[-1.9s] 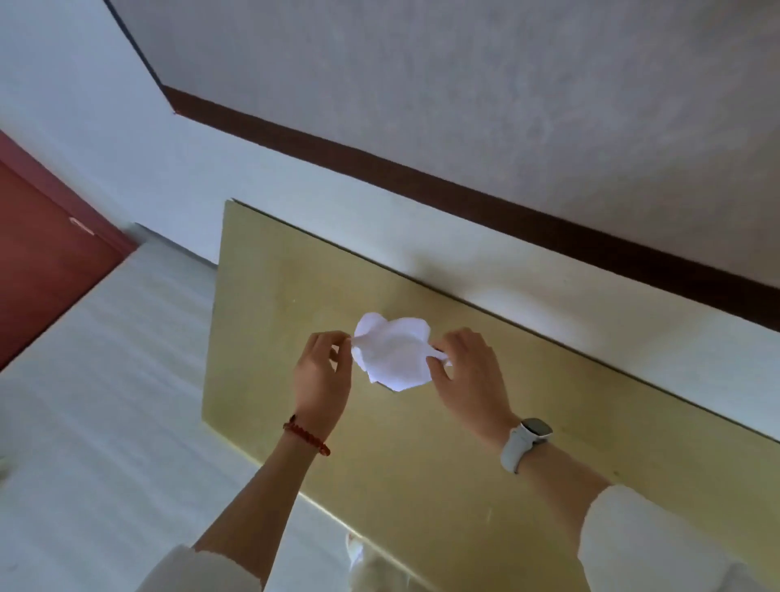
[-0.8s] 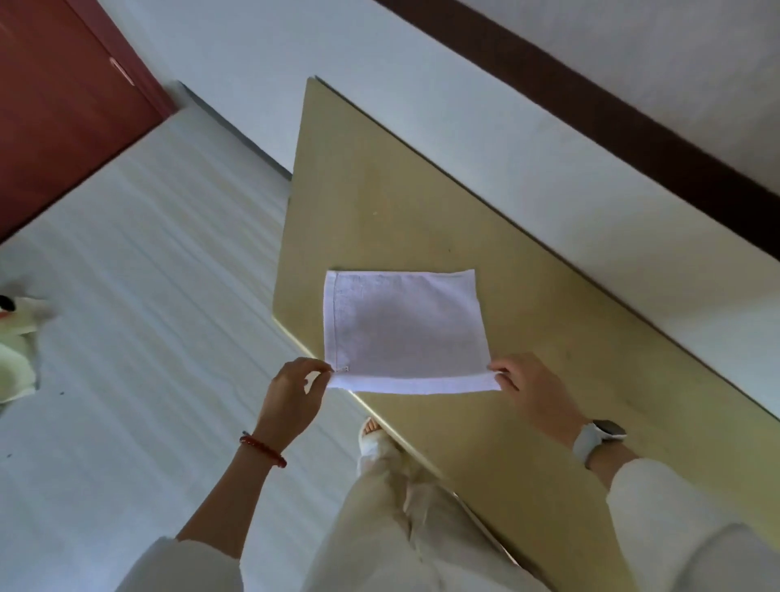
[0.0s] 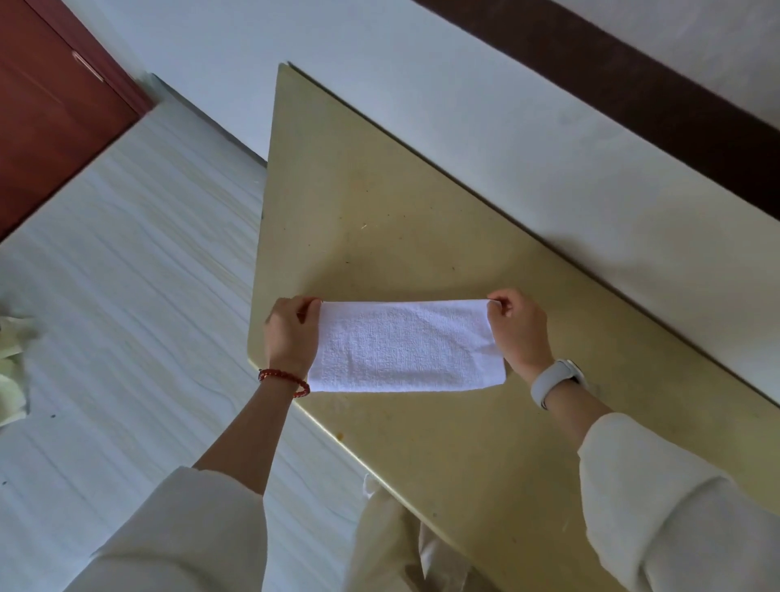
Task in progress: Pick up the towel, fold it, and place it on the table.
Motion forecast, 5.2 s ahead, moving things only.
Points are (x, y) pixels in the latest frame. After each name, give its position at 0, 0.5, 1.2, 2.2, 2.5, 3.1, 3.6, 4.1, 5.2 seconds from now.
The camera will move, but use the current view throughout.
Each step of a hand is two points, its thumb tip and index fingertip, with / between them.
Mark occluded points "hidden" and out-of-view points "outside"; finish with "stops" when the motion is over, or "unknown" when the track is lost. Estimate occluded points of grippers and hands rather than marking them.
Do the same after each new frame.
white towel: (407, 347) (406, 346) (388, 355) (384, 358) (385, 360) (385, 362) (382, 358) (416, 377) (407, 374)
left hand: (313, 300)/(316, 299) (310, 294)/(305, 292) (337, 342)/(336, 300) (383, 455)/(399, 431) (378, 462)/(398, 427) (392, 462)/(388, 450) (383, 437)/(387, 420) (368, 361)/(370, 364) (343, 328)/(315, 329)
right hand: (498, 301)/(488, 300) (495, 299)/(500, 290) (467, 419)/(456, 401) (470, 425)/(448, 423) (476, 431)/(450, 426) (455, 435)/(451, 428) (449, 444)/(448, 423) (471, 340)/(458, 317) (493, 288)/(492, 282)

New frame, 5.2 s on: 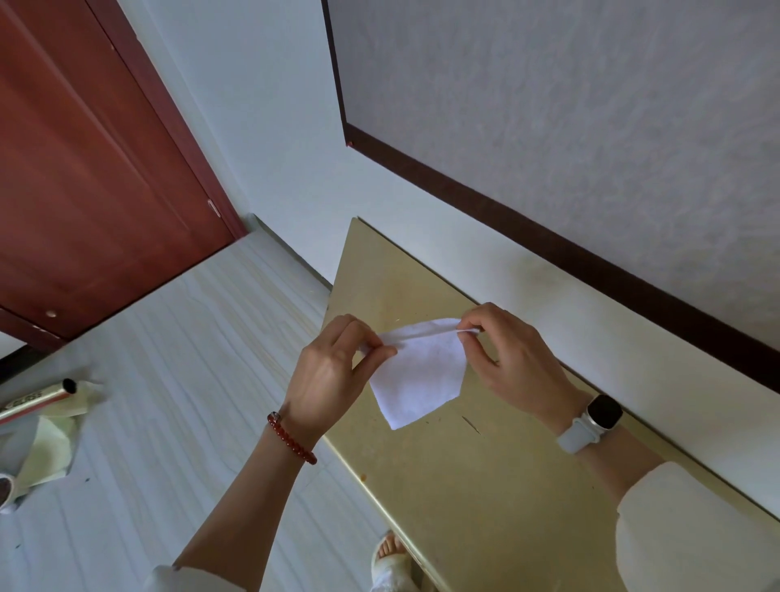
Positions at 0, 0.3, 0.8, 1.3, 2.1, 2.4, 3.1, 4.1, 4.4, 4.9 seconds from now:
white towel: (419, 372) (423, 365) (422, 384) (414, 311) (423, 461) (426, 463) (428, 468) stops
left hand: (389, 343)/(376, 343) (392, 345)/(378, 346) (377, 357)/(379, 338) (369, 303)/(368, 299) (418, 533)/(421, 526) (379, 414)/(381, 398) (402, 382)/(408, 383) (396, 381)/(400, 386) (397, 383)/(399, 385) (418, 426)/(420, 407)
right hand: (464, 331)/(465, 329) (468, 325)/(469, 330) (466, 330)/(458, 316) (462, 286)/(457, 286) (468, 537)/(471, 541) (462, 438)/(466, 450) (443, 397)/(448, 384) (450, 390)/(450, 385) (454, 395)/(454, 394) (453, 429)/(458, 422)

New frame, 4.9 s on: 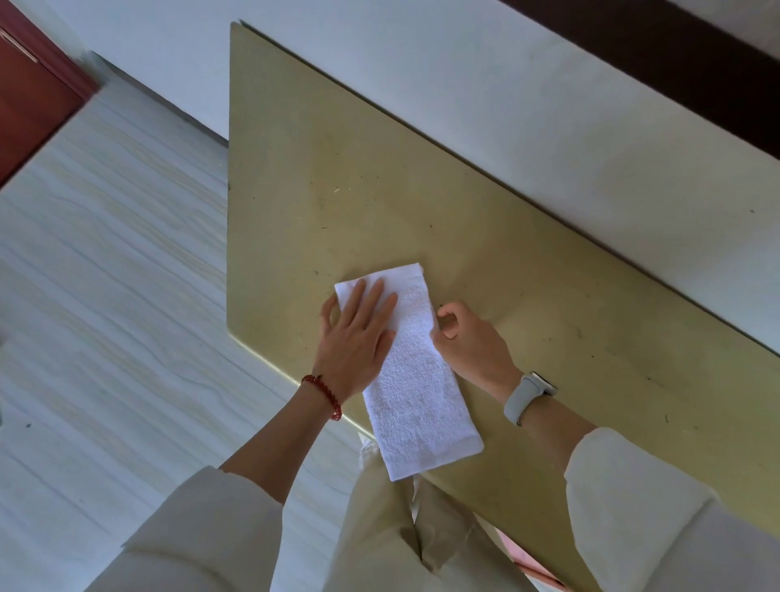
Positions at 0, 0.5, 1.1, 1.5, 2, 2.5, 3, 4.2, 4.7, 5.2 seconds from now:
white towel: (408, 372) (410, 373) (411, 374) (405, 368) (404, 367) (401, 355) (395, 324) (390, 315) (395, 313) (386, 322)
left hand: (388, 326)/(386, 300) (397, 333)/(391, 297) (402, 335)/(393, 296) (412, 381)/(416, 342) (419, 463)/(410, 428) (399, 426)/(405, 417) (349, 307)/(349, 320) (336, 288)/(340, 301) (354, 305)/(357, 281) (384, 340)/(364, 302)
right hand: (432, 324)/(436, 312) (444, 339)/(448, 338) (460, 362)/(462, 367) (455, 434)/(442, 393) (473, 452)/(471, 446) (465, 437)/(452, 414) (430, 292)/(433, 307) (420, 262)/(428, 283) (426, 272)/(415, 254) (402, 310)/(392, 279)

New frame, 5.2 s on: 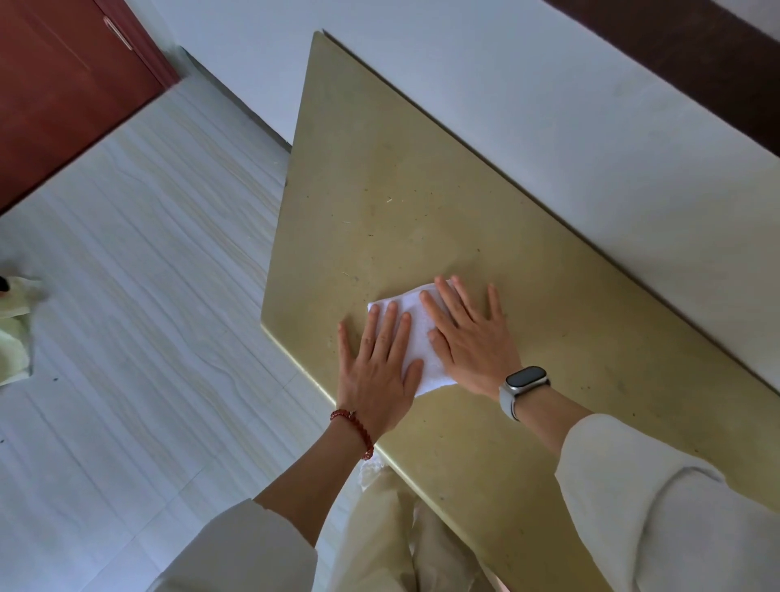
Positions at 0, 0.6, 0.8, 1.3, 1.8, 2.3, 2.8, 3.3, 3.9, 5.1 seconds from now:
white towel: (417, 339) (426, 336) (425, 335) (426, 334) (407, 313) outside outside outside outside outside
left hand: (413, 357)/(398, 315) (412, 354)/(396, 315) (413, 353)/(395, 315) (412, 356)/(396, 318) (370, 325)/(379, 318) outside outside unknown
right hand: (436, 330)/(430, 297) (453, 314)/(458, 327) (450, 308)/(456, 320) (446, 311)/(445, 315) (440, 286)/(441, 286) outside outside unknown

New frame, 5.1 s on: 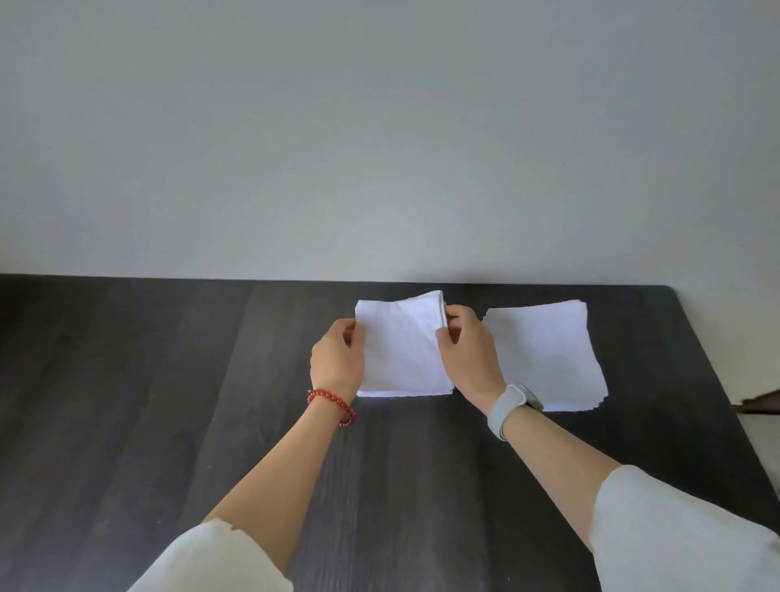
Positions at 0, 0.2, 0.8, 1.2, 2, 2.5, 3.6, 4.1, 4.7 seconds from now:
white towel: (401, 347) (401, 345) (401, 344) (401, 344) (414, 339) (413, 339) (416, 291) (413, 296) (411, 300)
stack of folded white towels: (403, 393) (403, 393) (403, 393) (403, 393) (426, 386) (412, 389) (415, 328) hidden hidden
stack of folded white towels: (546, 355) (546, 355) (546, 355) (546, 355) (504, 345) (512, 346) (509, 300) stops
left hand: (354, 324)/(357, 322) (355, 327)/(345, 306) (385, 342)/(375, 313) (397, 407)/(351, 352) (434, 370)/(383, 318) (426, 427)/(428, 400) (431, 341)/(436, 339) (404, 341)/(400, 310) (388, 299)/(384, 287)
right hand: (444, 325)/(441, 311) (439, 328)/(442, 294) (416, 332)/(416, 302) (553, 381)/(570, 354) (527, 348)/(545, 324) (496, 410)/(487, 393) (449, 338)/(436, 336) (438, 319)/(428, 297) (435, 295)/(431, 284)

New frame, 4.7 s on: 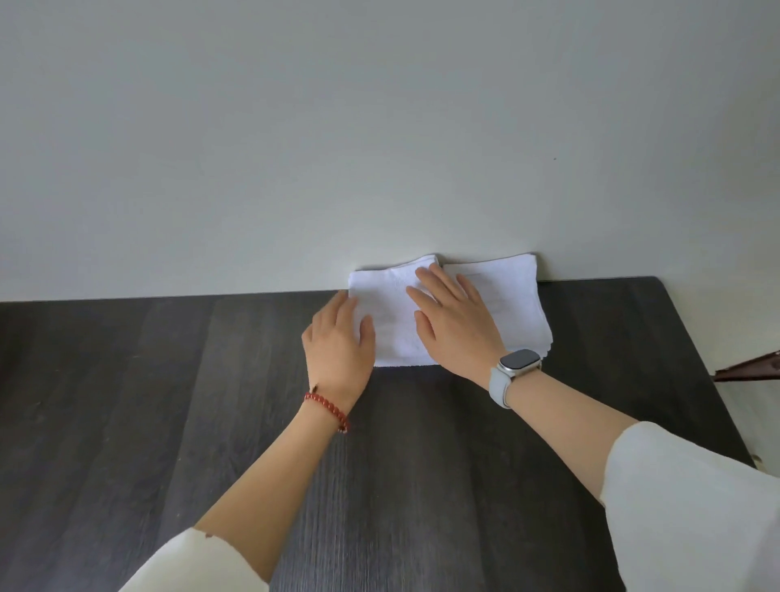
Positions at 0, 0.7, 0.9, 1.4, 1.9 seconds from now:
left hand: (367, 314)/(361, 298) (353, 279)/(341, 281) (354, 294)/(349, 275) (384, 339)/(379, 314) (410, 376)/(414, 367)
right hand: (418, 308)/(412, 292) (414, 319)/(418, 299) (400, 328)/(399, 297) (432, 344)/(424, 328) (474, 365)/(470, 369)

